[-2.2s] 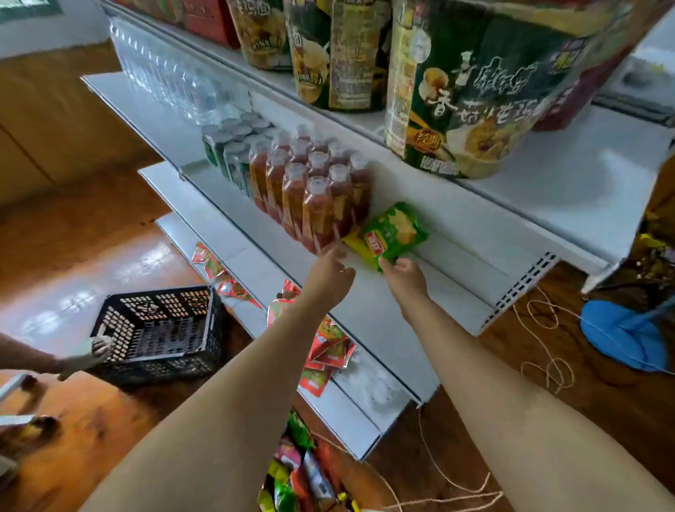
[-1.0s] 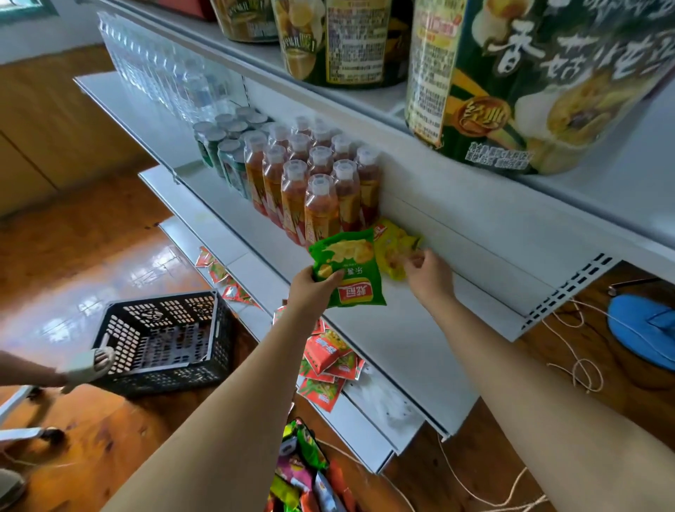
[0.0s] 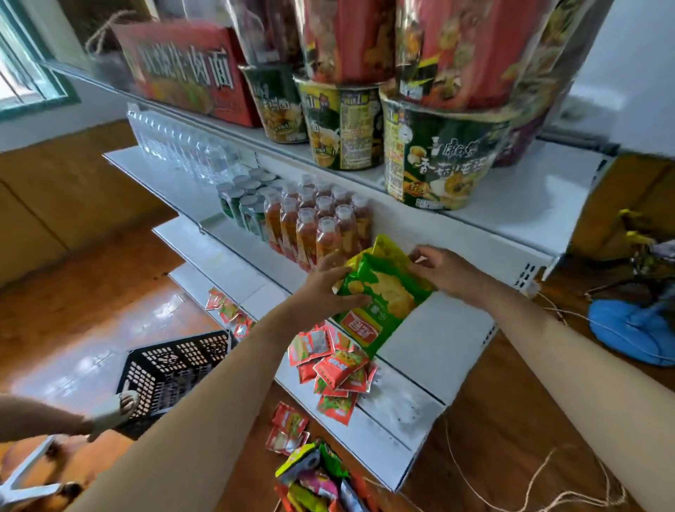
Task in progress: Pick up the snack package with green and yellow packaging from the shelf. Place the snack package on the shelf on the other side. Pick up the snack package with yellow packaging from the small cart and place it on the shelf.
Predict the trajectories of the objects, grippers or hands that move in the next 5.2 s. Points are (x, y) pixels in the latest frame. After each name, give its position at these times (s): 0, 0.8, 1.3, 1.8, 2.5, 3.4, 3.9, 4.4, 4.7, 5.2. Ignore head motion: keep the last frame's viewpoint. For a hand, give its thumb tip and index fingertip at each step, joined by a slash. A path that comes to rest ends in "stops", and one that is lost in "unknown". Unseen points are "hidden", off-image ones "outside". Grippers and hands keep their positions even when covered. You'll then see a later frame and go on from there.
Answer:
green chip bag: (378, 302) outside hidden hidden hidden hidden hidden hidden hidden hidden
yellow chip bag: (388, 253) outside hidden hidden hidden hidden hidden hidden hidden hidden
left hand: (368, 294)/(366, 273) outside unknown
right hand: (401, 263)/(404, 267) outside unknown

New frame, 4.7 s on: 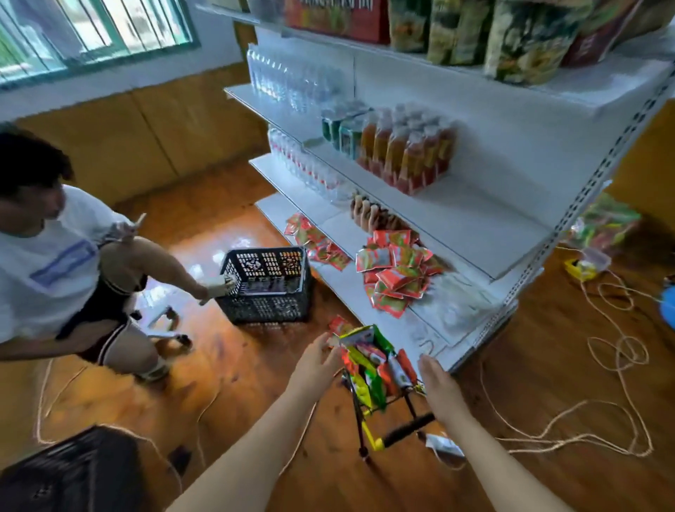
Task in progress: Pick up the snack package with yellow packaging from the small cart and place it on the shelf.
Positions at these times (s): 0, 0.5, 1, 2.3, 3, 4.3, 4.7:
yellow and pale blue chip bags: (356, 336) (356, 336) (356, 329) (359, 303) outside hidden hidden
left hand: (341, 347)/(330, 334) (328, 309)/(321, 303) (353, 297)/(352, 300) (361, 293)/(398, 282) outside unknown
right hand: (419, 358)/(418, 353) (366, 317)/(373, 319) (357, 313)/(374, 328) (380, 288)/(382, 289) outside unknown

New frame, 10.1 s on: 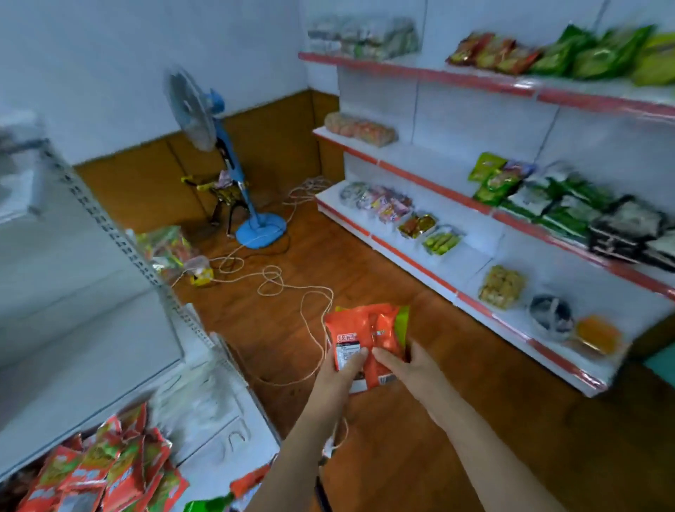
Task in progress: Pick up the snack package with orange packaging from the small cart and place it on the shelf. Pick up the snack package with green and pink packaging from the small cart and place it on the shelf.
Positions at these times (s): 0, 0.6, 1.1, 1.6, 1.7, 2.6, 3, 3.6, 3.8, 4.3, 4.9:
orange and yellow chip bags: (366, 342) (479, 211) (483, 152) (465, 141) (460, 146) (465, 162) (473, 173) stops
left hand: (371, 349)/(362, 338) (474, 212)/(468, 209) (476, 149)/(474, 152) (458, 144)/(453, 146) (453, 148)/(447, 152) (463, 151)/(461, 163) (473, 176)/(467, 180) (418, 160)/(407, 165) (385, 165)/(372, 169) (315, 305)/(298, 315) outside
right hand: (370, 346)/(386, 331) (478, 212)/(494, 210) (482, 152)/(492, 152) (468, 135)/(474, 141) (467, 138)/(470, 143) (467, 160)/(475, 163) (470, 169)/(480, 171) (441, 155)/(443, 157) (407, 160)/(405, 162) (329, 271)/(319, 273) (233, 471)/(227, 455)

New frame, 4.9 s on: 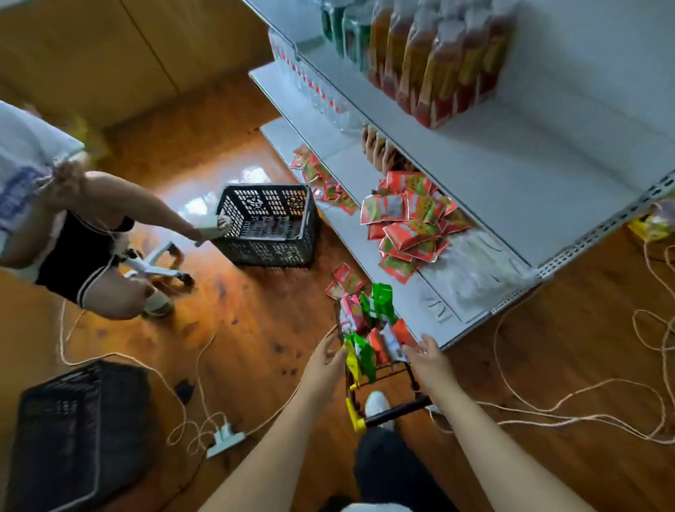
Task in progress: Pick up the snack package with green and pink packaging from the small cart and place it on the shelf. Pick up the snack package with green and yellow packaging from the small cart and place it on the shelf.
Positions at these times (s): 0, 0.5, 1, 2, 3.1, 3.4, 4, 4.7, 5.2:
green chip bag: (383, 302) (379, 294) (365, 284) outside hidden hidden hidden hidden hidden
pink chip bag: (352, 311) (348, 300) (345, 280) outside hidden hidden hidden hidden hidden
left hand: (347, 344)/(336, 331) (355, 308)/(347, 314) (356, 296)/(354, 298) outside unknown
right hand: (402, 344)/(417, 331) (370, 294)/(397, 285) (359, 282)/(366, 284) outside unknown

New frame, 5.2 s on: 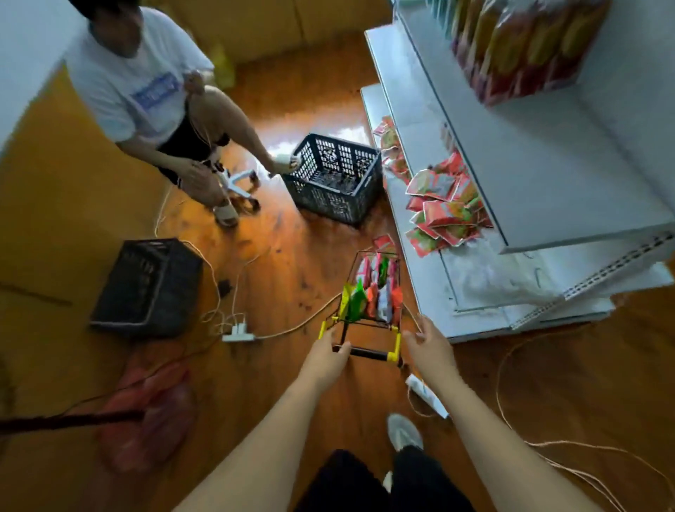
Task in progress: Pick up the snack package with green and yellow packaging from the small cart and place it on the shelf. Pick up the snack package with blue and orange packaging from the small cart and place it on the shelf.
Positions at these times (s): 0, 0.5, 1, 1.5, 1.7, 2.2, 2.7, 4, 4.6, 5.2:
green and yellow chip bags: (352, 302) (352, 302) (362, 265) (369, 222) (429, 225) outside hidden hidden hidden hidden
left hand: (350, 340)/(334, 326) (347, 301)/(340, 291) (345, 268)/(343, 276) (367, 223)/(358, 214) (428, 239)/(426, 207) outside unknown
right hand: (401, 331)/(413, 316) (347, 297)/(367, 297) (356, 270)/(357, 278) (390, 207)/(372, 226) (460, 232)/(456, 240) outside unknown

